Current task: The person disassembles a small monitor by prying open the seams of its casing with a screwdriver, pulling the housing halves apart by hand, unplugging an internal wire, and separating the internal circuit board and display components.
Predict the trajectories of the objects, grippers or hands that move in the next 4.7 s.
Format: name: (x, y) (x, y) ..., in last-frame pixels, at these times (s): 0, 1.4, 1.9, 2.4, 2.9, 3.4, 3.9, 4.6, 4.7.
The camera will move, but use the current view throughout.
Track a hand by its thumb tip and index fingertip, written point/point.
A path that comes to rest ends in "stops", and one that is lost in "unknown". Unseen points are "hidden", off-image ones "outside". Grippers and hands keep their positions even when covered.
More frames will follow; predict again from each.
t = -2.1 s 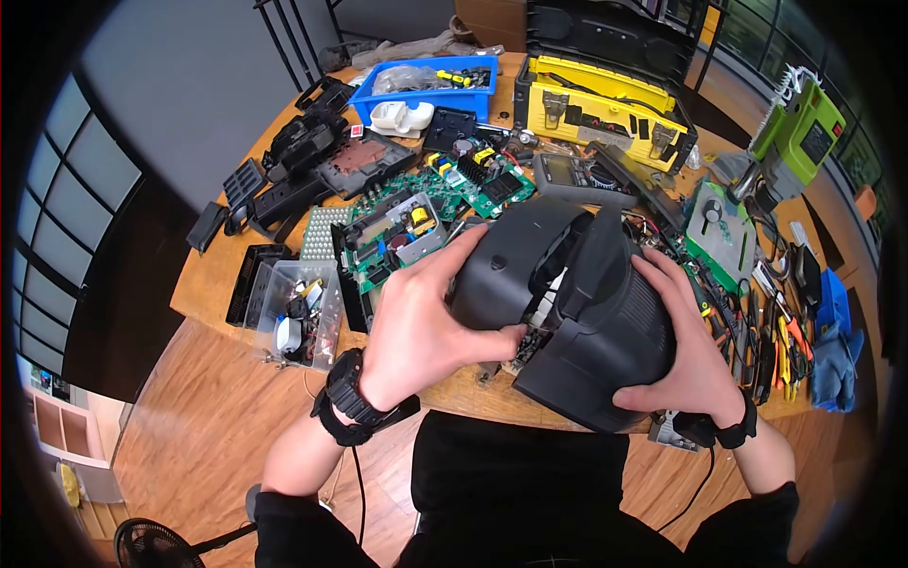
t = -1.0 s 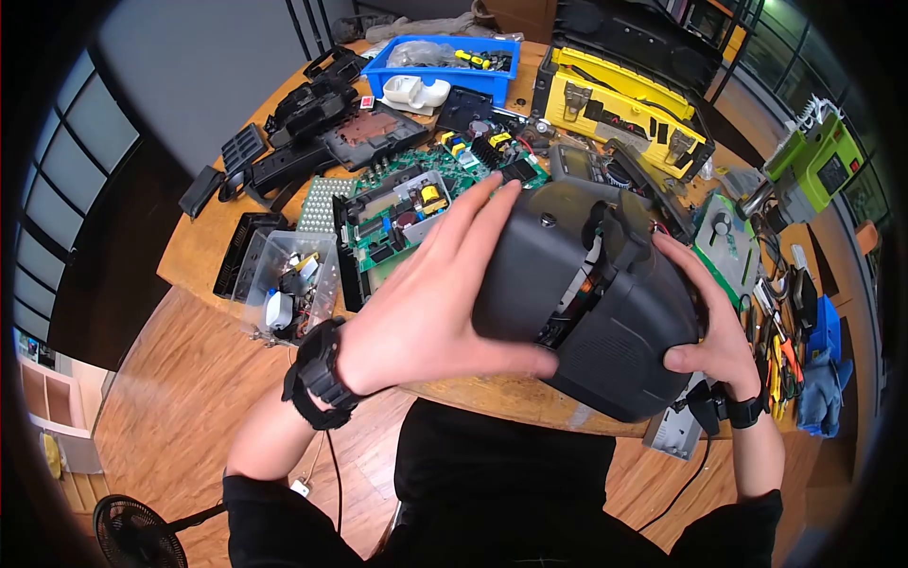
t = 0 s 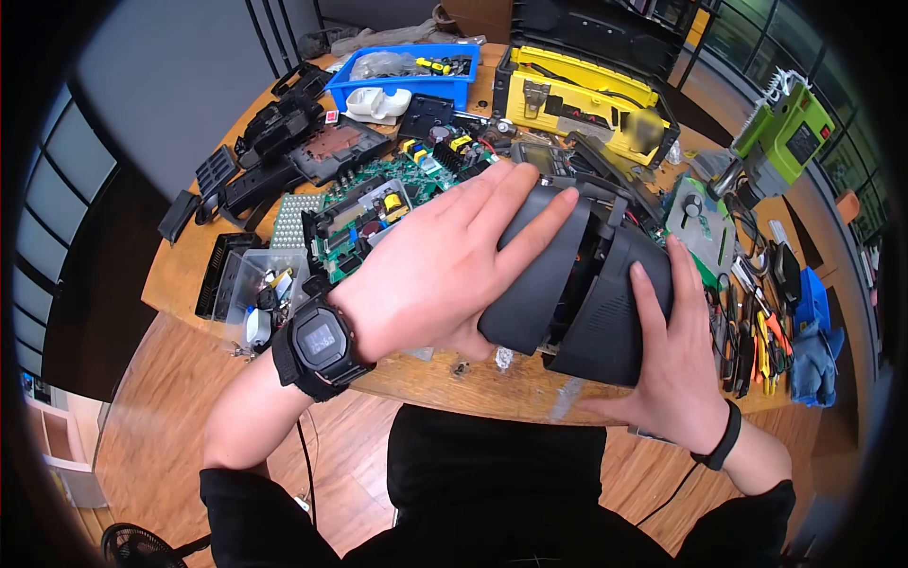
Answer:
dark gray monitor front housing with tube and circuit board: (532, 277) (504, 298) (490, 313) (481, 323) (483, 330) (483, 336) (471, 348) (494, 331) (504, 331)
black vented monitor rear casing with handle: (617, 301) (612, 314) (606, 321) (606, 320) (602, 329) (602, 342) (585, 354) (623, 317) (618, 329)
left hand: (478, 323)/(568, 195) (478, 374)/(497, 216) (414, 252)/(463, 287) (434, 269)/(481, 299) (467, 327)/(488, 322) (472, 352)/(482, 325) (470, 375)/(476, 334) (500, 447)/(444, 281) (502, 455)/(433, 266)
right hand: (602, 397)/(635, 265) (619, 388)/(633, 266) (611, 419)/(608, 337) (610, 398)/(589, 379) (605, 423)/(588, 411) (663, 334)/(662, 301) (649, 324)/(641, 307) (626, 392)/(667, 245) (621, 405)/(665, 253)

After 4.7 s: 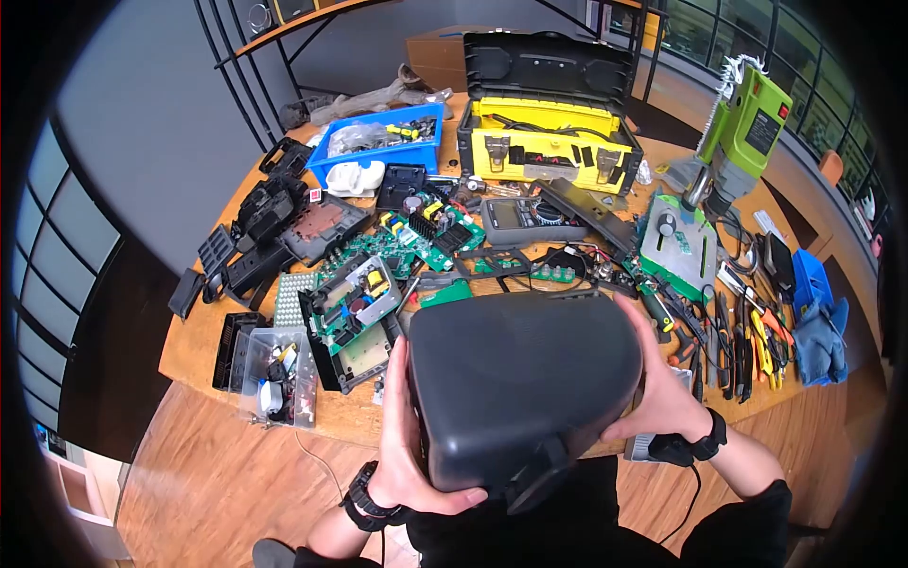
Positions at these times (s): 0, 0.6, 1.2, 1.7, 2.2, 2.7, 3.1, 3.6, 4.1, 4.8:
dark gray monitor front housing with tube and circuit board: (468, 390) (490, 404) (488, 416) (461, 394) (439, 382) (434, 378) (432, 373) (439, 369) (435, 365) (443, 366)
black vented monitor rear casing with handle: (582, 372) (600, 385) (604, 399) (609, 391) (596, 378) (577, 383) (560, 371) (546, 361) (547, 351) (558, 351)
left hand: (478, 494)/(404, 341) (478, 506)/(409, 343) (466, 512)/(410, 349) (449, 500)/(393, 322) (419, 465)/(408, 329) (422, 427)/(423, 330) (418, 394)/(426, 325) (426, 382)/(427, 319) (425, 366)/(431, 323) (428, 353)/(441, 334)
right hand: (594, 439)/(620, 293) (612, 467)/(602, 285) (607, 464)/(579, 313) (616, 454)/(578, 292) (621, 418)/(571, 273) (602, 396)/(554, 276) (583, 456)/(602, 308) (568, 449)/(561, 328) (577, 431)/(571, 290) (591, 426)/(571, 294)

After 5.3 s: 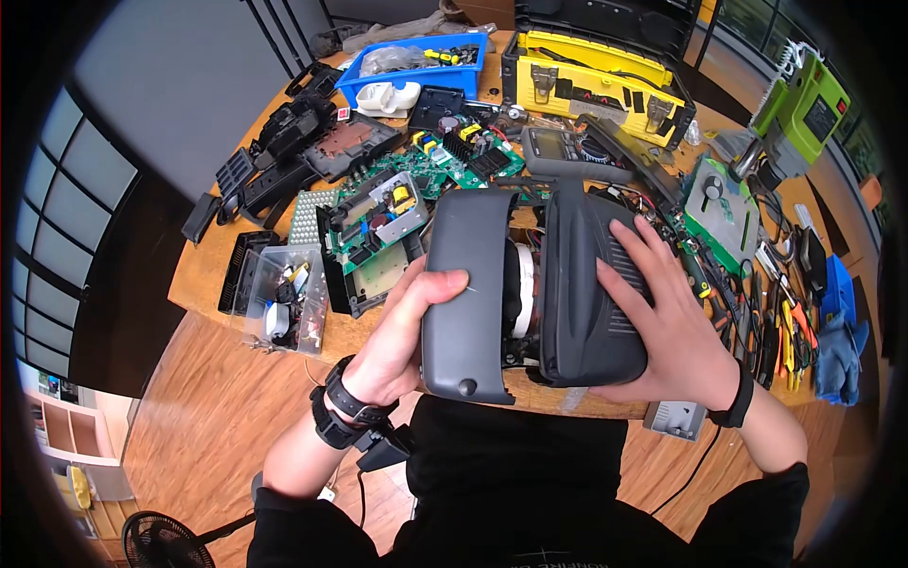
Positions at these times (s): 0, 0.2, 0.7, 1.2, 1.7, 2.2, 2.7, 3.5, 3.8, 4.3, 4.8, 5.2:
dark gray monitor front housing with tube and circuit board: (471, 293) (460, 292) (447, 294) (440, 301) (437, 311) (438, 316) (443, 315) (446, 336) (448, 342) (451, 323) stops
black vented monitor rear casing with handle: (596, 287) (609, 286) (620, 282) (632, 277) (627, 278) (622, 281) (630, 282) (622, 297) (617, 302) (612, 295) (590, 301) (623, 277)
left hand: (455, 271)/(474, 262) (442, 267)/(472, 267) (416, 266)/(461, 267) (399, 285)/(450, 279) (406, 291)/(444, 280) (414, 293)/(444, 292) (415, 300)/(441, 290) (418, 355)/(425, 295) (424, 377)/(419, 293) (426, 336)/(429, 281) (429, 301)/(454, 290) (403, 284)/(453, 293)
right hand: (605, 386)/(596, 268) (617, 378)/(608, 280) (636, 370)/(631, 275) (646, 369)/(643, 272) (644, 373)/(635, 274) (650, 376)/(640, 265) (649, 370)/(638, 264) (644, 384)/(639, 297) (642, 391)/(627, 313) (617, 398)/(619, 297) (577, 397)/(599, 314) (631, 373)/(656, 344)

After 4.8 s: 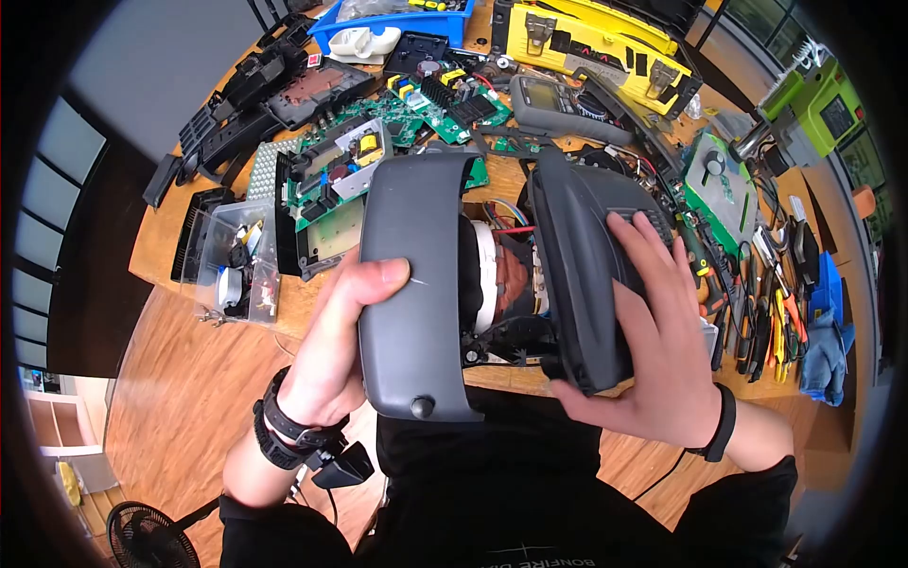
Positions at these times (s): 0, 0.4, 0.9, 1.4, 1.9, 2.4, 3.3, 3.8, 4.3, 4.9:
dark gray monitor front housing with tube and circuit board: (428, 284) (421, 288) (425, 317) (412, 315) (424, 307) (423, 332) (434, 290) (447, 294) (444, 292) (452, 285)
black vented monitor rear casing with handle: (596, 270) (636, 244) (675, 256) (659, 272) (670, 235) (679, 261) (636, 260) (637, 255) (651, 250) (678, 263)
left hand: (393, 262)/(426, 248) (358, 239)/(425, 252) (332, 296)/(414, 285) (315, 303)/(387, 290) (345, 318)/(414, 272) (369, 379)/(417, 295) (413, 361)/(380, 241) (435, 386)/(381, 230) (421, 394)/(379, 235) (405, 421)/(373, 239)
right hand: (573, 385)/(608, 286) (638, 359)/(672, 328) (663, 366)/(704, 340) (648, 381)/(665, 359) (666, 336)/(703, 320) (655, 376)/(699, 358) (632, 394)/(649, 380) (620, 325)/(610, 150) (648, 228)/(640, 135) (712, 275)/(701, 165)

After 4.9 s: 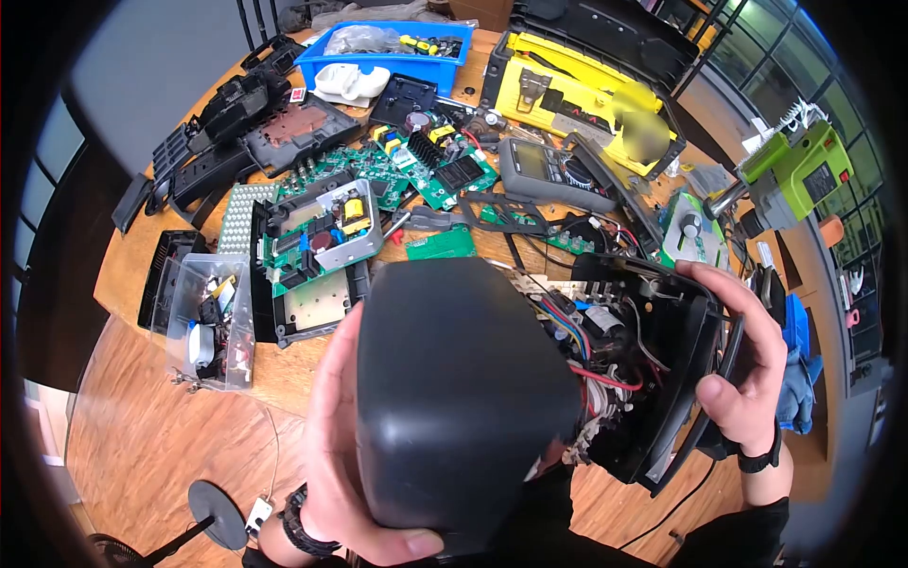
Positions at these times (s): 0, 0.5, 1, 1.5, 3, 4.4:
dark gray monitor front housing with tube and circuit board: (461, 398) (420, 384) (428, 384) (431, 388) (366, 360) hidden
black vented monitor rear casing with handle: (670, 369) (670, 377) (689, 370) (693, 372) (677, 368) (682, 365)
left hand: (433, 532)/(369, 333) (372, 460)/(369, 337) (363, 459)/(392, 318) (361, 474)/(424, 294) (236, 386)/(303, 271) unknown
right hand: (700, 386)/(699, 273) (716, 385)/(711, 270) (736, 363)/(723, 262) (738, 382)/(735, 275) (749, 318)/(718, 249) (756, 300)/(719, 251)

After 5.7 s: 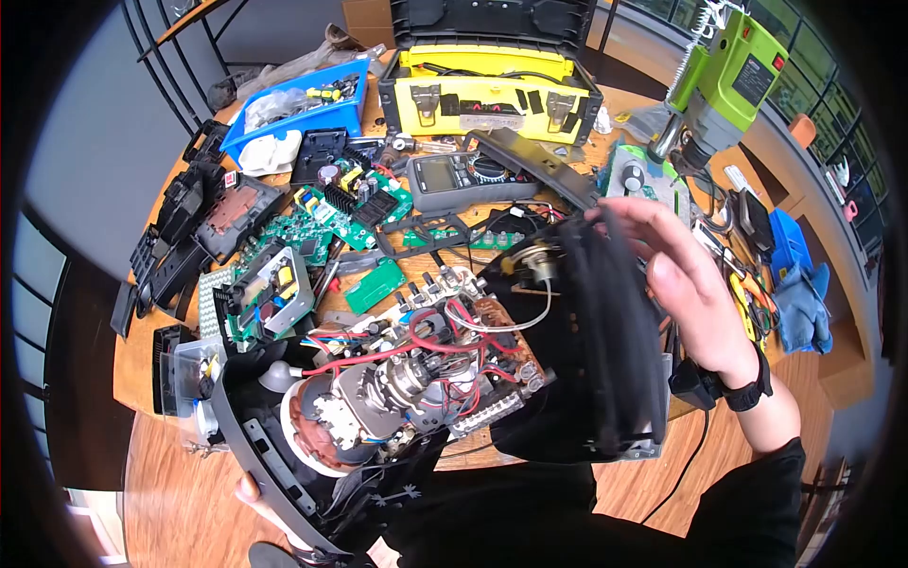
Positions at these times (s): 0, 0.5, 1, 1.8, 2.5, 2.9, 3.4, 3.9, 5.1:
dark gray monitor front housing with tube and circuit board: hidden hidden hidden (326, 441) (357, 438) (370, 431) (370, 429) (368, 421) (369, 413)
black vented monitor rear casing with handle: (596, 341) (540, 348) (544, 331) (551, 308) (540, 311) (539, 322) (543, 330) (550, 324) (550, 324)
right hand: (632, 272)/(613, 202) (550, 499)/(580, 354) (567, 394)/(601, 329) (575, 388)/(609, 328) (564, 403)/(597, 345) (555, 416)/(586, 364) (553, 433)/(572, 375) (600, 526)/(631, 449) (530, 531)/(550, 469)

